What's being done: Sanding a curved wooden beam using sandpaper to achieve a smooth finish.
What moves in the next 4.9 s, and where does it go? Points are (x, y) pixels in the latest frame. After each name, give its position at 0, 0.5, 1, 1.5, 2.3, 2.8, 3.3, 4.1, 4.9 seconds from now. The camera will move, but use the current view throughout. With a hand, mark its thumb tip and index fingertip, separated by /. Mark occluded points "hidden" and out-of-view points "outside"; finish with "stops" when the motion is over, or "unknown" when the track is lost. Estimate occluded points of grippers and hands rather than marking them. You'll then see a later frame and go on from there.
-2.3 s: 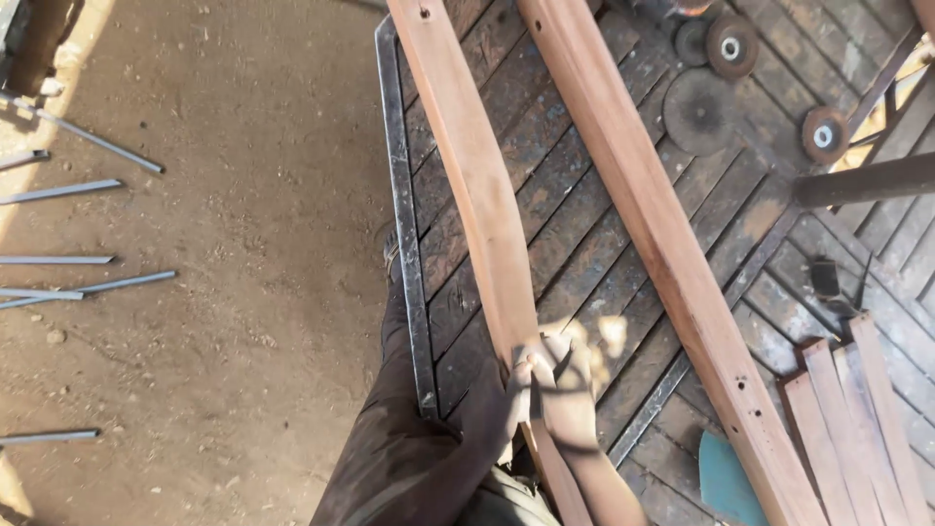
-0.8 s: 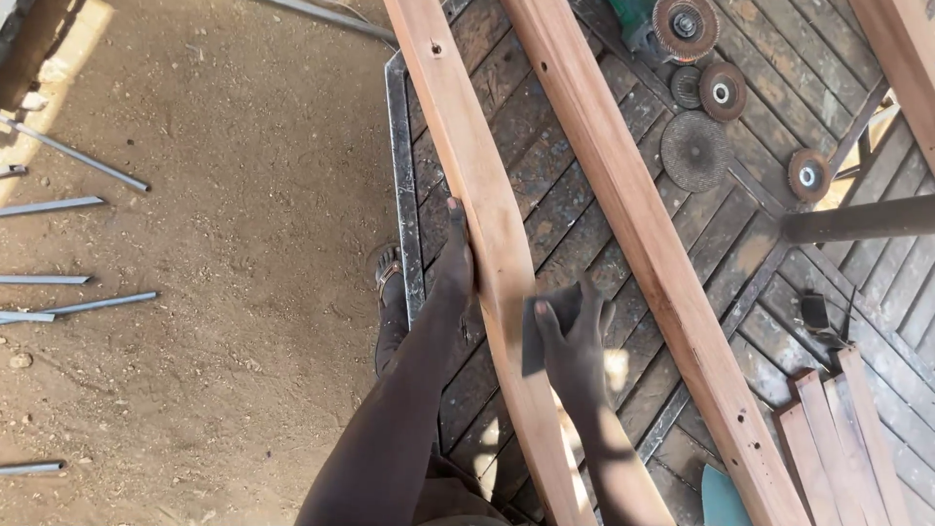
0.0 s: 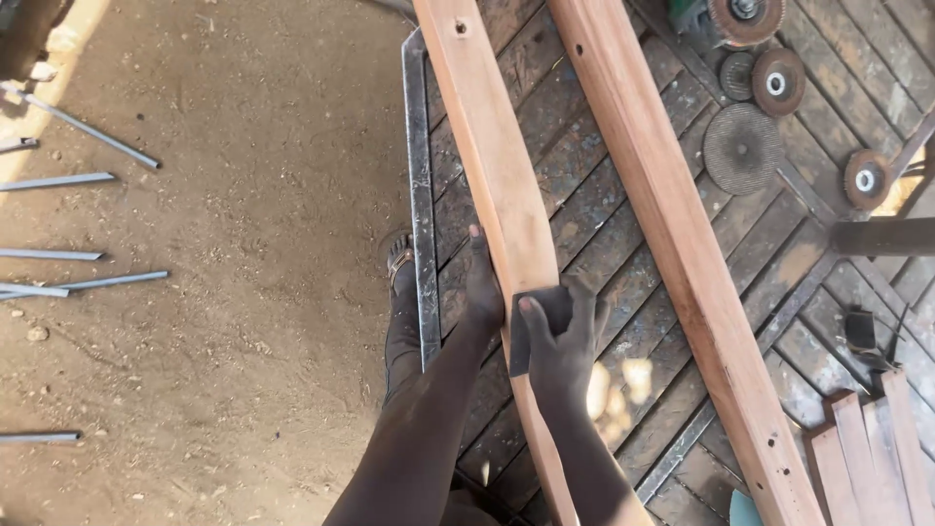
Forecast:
curved wooden beam: (497, 146) (497, 128) (501, 142) (495, 118) (503, 134) (507, 144) (504, 135) (510, 157) (522, 187)
dark sandpaper sheet: (538, 326) (546, 289) (547, 317) (546, 281) (542, 275) (546, 296) (558, 309) (551, 282) (561, 324)
right hand: (524, 296)/(564, 271) (527, 261)/(567, 245) (533, 284)/(574, 269) (527, 253)/(569, 235) (528, 249)/(567, 236) (534, 264)/(576, 248) (540, 279)/(582, 263) (537, 257)/(579, 245) (551, 307)/(575, 281)

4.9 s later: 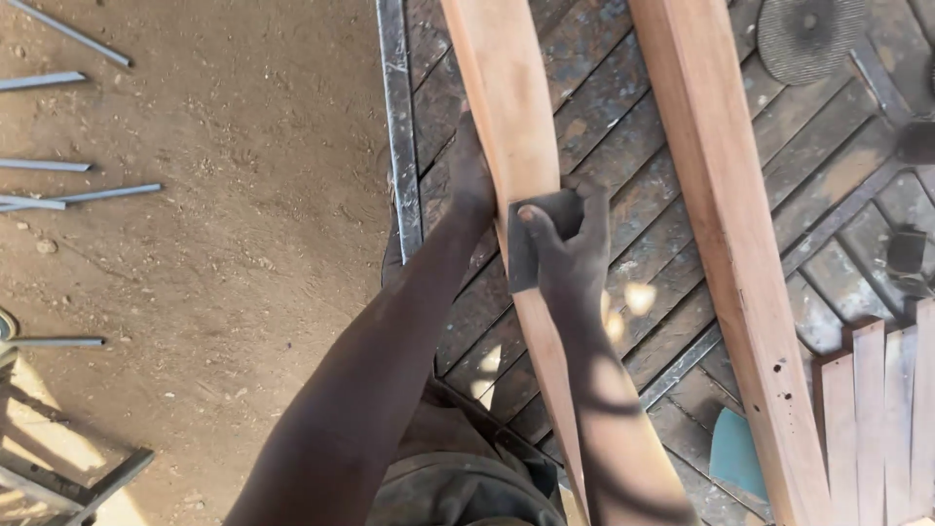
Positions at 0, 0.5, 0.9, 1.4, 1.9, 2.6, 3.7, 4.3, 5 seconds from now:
curved wooden beam: (504, 73) (490, 13) (500, 59) (496, 143) (500, 156) (510, 148) (499, 160) (503, 152) (489, 148)
dark sandpaper sheet: (539, 237) (528, 109) (553, 324) (545, 347) (561, 308) (538, 224) (534, 187) (549, 278) (508, 111)
left hand: (465, 106)/(504, 108) outside/(496, 4) (431, 0)/(505, 11) (458, 161)/(512, 154) (473, 10)/(409, 31) outside/(421, 26) (490, 10)/(421, 35) (454, 5)/(447, 38) outside/(475, 6)
right hand: (528, 217)/(558, 187) (519, 69)/(549, 69) (559, 293)/(567, 268) (573, 310)/(584, 277) (557, 280)/(592, 239) (520, 174)/(538, 154) (514, 142)/(557, 156) (542, 254)/(549, 255) (490, 81)/(521, 85)

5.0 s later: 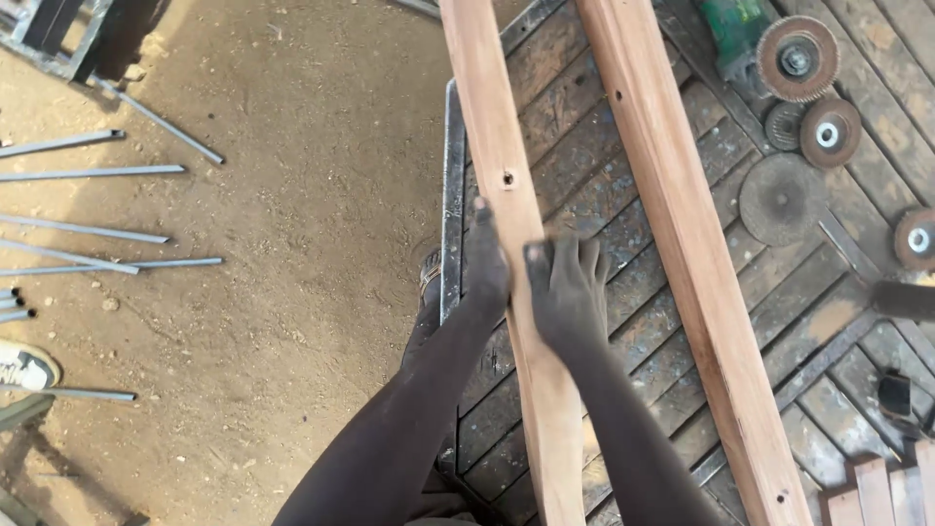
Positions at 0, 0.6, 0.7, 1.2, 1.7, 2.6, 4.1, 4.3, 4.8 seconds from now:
dark sandpaper sheet: (544, 270) (546, 298) (545, 357) (528, 207) (549, 311) (548, 247) (556, 308) (572, 386) (532, 252)
left hand: (489, 190)/(523, 191) (495, 283)/(547, 295) (494, 286)/(546, 300) (496, 285)/(549, 295) (499, 283)/(545, 290) (495, 278)/(545, 286) (500, 285)/(550, 292) (496, 284)/(545, 292) (489, 285)/(534, 288)
right hand: (532, 251)/(554, 250) (525, 275)/(559, 267) (523, 319)/(556, 310) (511, 180)/(542, 183) (531, 279)/(559, 277) (530, 220)/(554, 219) (541, 268)/(555, 274) (556, 347)/(571, 348) (513, 233)/(547, 224)

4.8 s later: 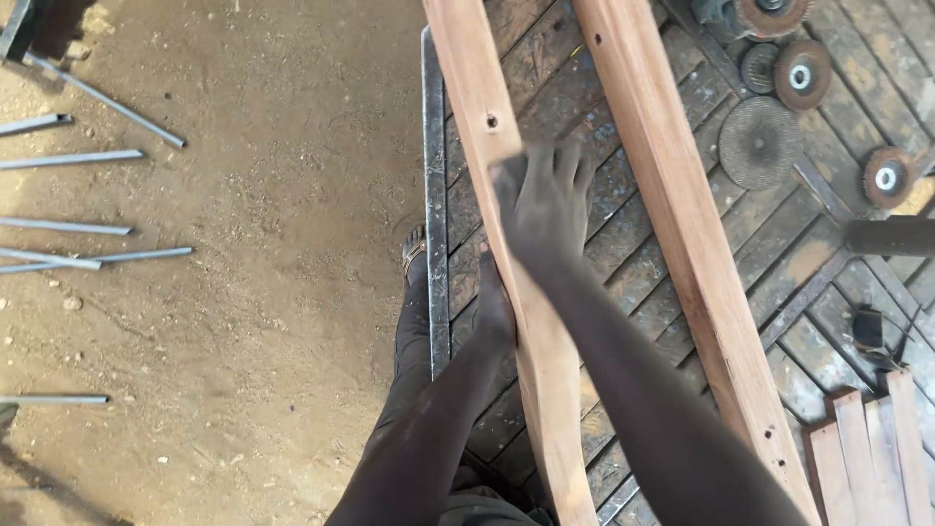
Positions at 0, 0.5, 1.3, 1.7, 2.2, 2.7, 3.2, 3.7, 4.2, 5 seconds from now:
curved wooden beam: (514, 248) (518, 231) (519, 242) (521, 258) (520, 260) (520, 260) (517, 257) (518, 254) (514, 228) (524, 252)
dark sandpaper sheet: (519, 193) (561, 349) (579, 370) (580, 391) (567, 387) (559, 386) (557, 379) (559, 373) (585, 375) (587, 329)
left hand: (475, 239)/(521, 239) (479, 236)/(529, 242) (521, 335)/(518, 337) (522, 350)/(510, 364) (542, 379)/(522, 375) (538, 371)/(524, 378) (533, 301)/(498, 291) (545, 286)/(496, 265) (537, 251)/(489, 240) (555, 276)/(502, 251)
right hand: (498, 174)/(532, 163) (552, 332)/(574, 309) (563, 358)/(622, 311) (572, 377)/(632, 335) (578, 375)/(585, 360) (524, 428)/(575, 358) (520, 411)/(554, 353) (512, 390)/(561, 335) (542, 392)/(555, 353) (531, 339)/(542, 303)

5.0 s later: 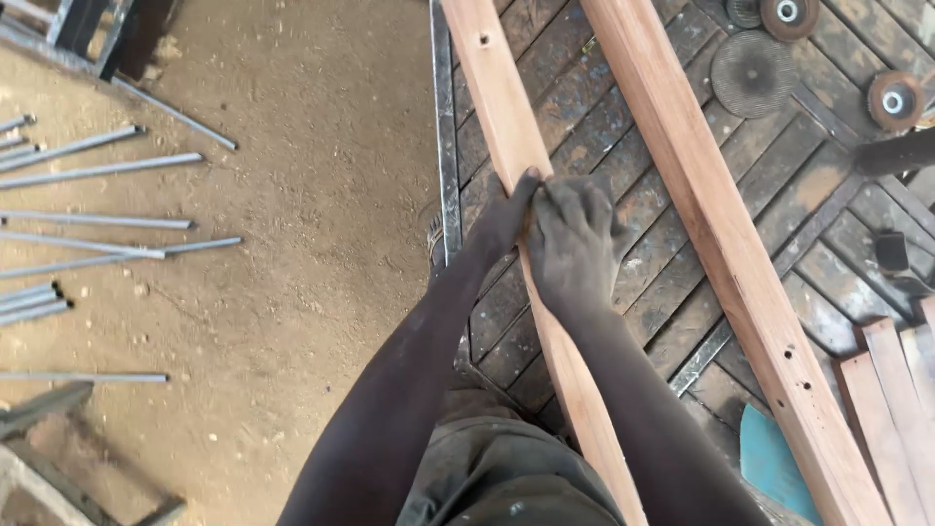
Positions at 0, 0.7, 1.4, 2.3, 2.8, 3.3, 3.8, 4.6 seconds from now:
curved wooden beam: (516, 146) (511, 147) (509, 143) (511, 138) (514, 142) (524, 234) (531, 236) (531, 230)
dark sandpaper sheet: (577, 212) (575, 234) (572, 248) (558, 262) (560, 265) (589, 318) (589, 281) (504, 107)
left hand: (544, 162)/(503, 170) (542, 167)/(518, 173) (535, 161)/(509, 164) (540, 164)/(501, 167) (538, 170)/(499, 175) (551, 272)/(520, 270) (498, 189)/(526, 202) (509, 206)/(520, 227)
right hand: (527, 226)/(535, 193) (535, 250)/(545, 213) (524, 261)/(531, 223) (511, 293)/(516, 253) (512, 296)/(519, 257) (561, 330)/(567, 293) (552, 308)/(545, 271) (473, 144)/(469, 108)

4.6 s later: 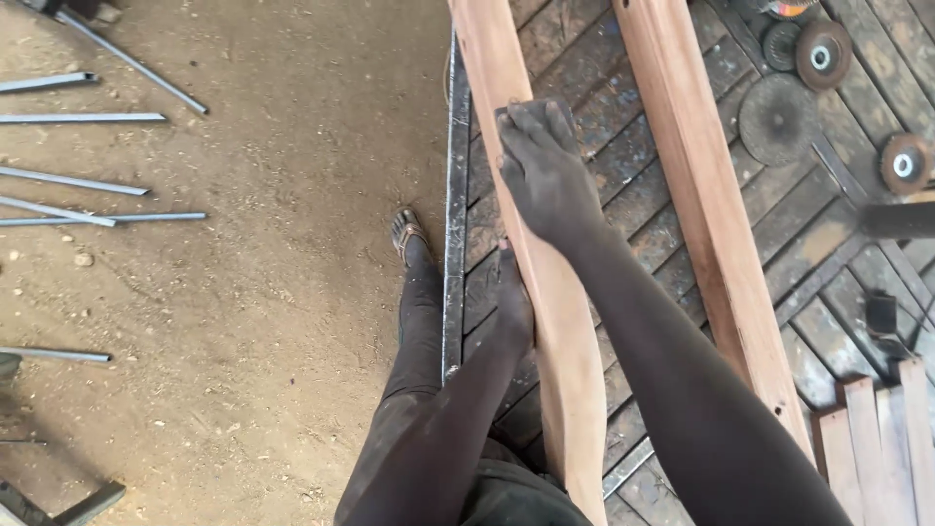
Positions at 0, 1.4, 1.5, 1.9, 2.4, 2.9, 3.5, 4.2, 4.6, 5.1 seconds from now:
curved wooden beam: (544, 263) (551, 283) stops
dark sandpaper sheet: (539, 136) (546, 225) (526, 144) (506, 70) (544, 202) (498, 25) (552, 220) (514, 51) (539, 169) (565, 277)
left hand: (525, 236)/(531, 256) (522, 209)/(513, 236) (499, 125)/(493, 151) (486, 40)/(469, 73) (508, 165)/(509, 195) outside/(454, 13) (523, 184)/(519, 213) outside/(453, 22) (530, 116)/(487, 129) (550, 233)/(513, 225)
right hand: (499, 172)/(499, 131) (547, 205)/(591, 183) (520, 126)/(565, 98) (501, 42)/(541, 19) (528, 180)/(564, 148) outside (541, 201)/(573, 171) (511, 15)/(530, 22) (543, 124)/(554, 125) (567, 234)/(587, 225)

